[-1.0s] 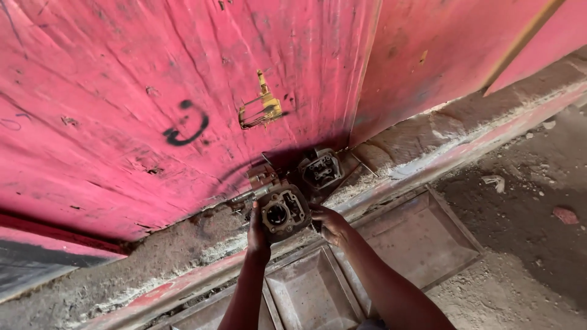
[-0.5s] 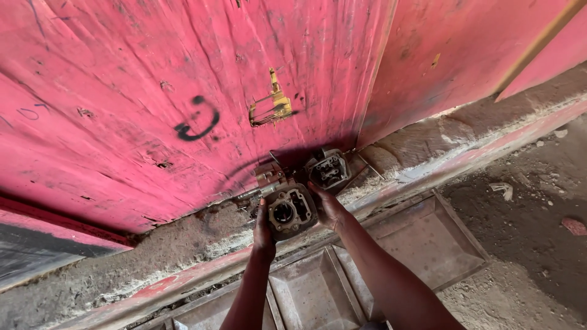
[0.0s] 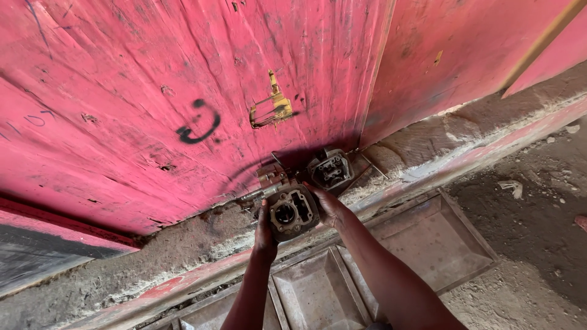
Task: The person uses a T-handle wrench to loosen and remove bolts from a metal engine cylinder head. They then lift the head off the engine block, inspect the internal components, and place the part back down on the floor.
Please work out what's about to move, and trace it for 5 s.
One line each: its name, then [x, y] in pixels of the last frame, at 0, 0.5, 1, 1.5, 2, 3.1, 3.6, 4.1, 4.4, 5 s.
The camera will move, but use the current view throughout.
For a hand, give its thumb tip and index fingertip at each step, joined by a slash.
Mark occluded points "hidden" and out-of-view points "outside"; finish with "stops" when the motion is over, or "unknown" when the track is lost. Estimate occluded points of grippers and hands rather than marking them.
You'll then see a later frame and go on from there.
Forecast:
left hand: [265, 200]/[282, 198] [264, 202]/[280, 200] [268, 207]/[259, 207] [306, 210]/[305, 203] [288, 209]/[258, 204] [288, 207]/[271, 206] stops
right hand: [301, 182]/[296, 192] [298, 179]/[294, 196] [299, 181]/[294, 192] [302, 180]/[295, 190] [302, 179]/[300, 188] [295, 200]/[294, 200] [316, 209]/[313, 209] [328, 213]/[324, 213] [310, 198]/[308, 200] [308, 191]/[305, 196]

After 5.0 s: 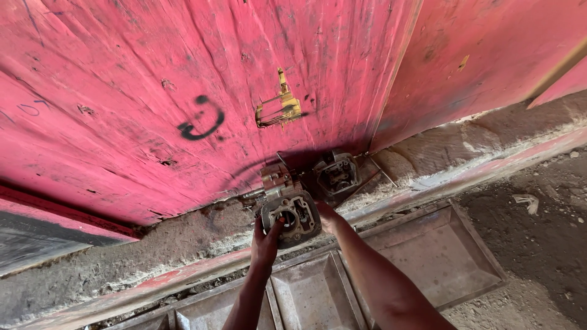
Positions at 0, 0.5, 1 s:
right hand: [313, 195]/[310, 199] [304, 202]/[310, 201] [306, 201]/[302, 211]

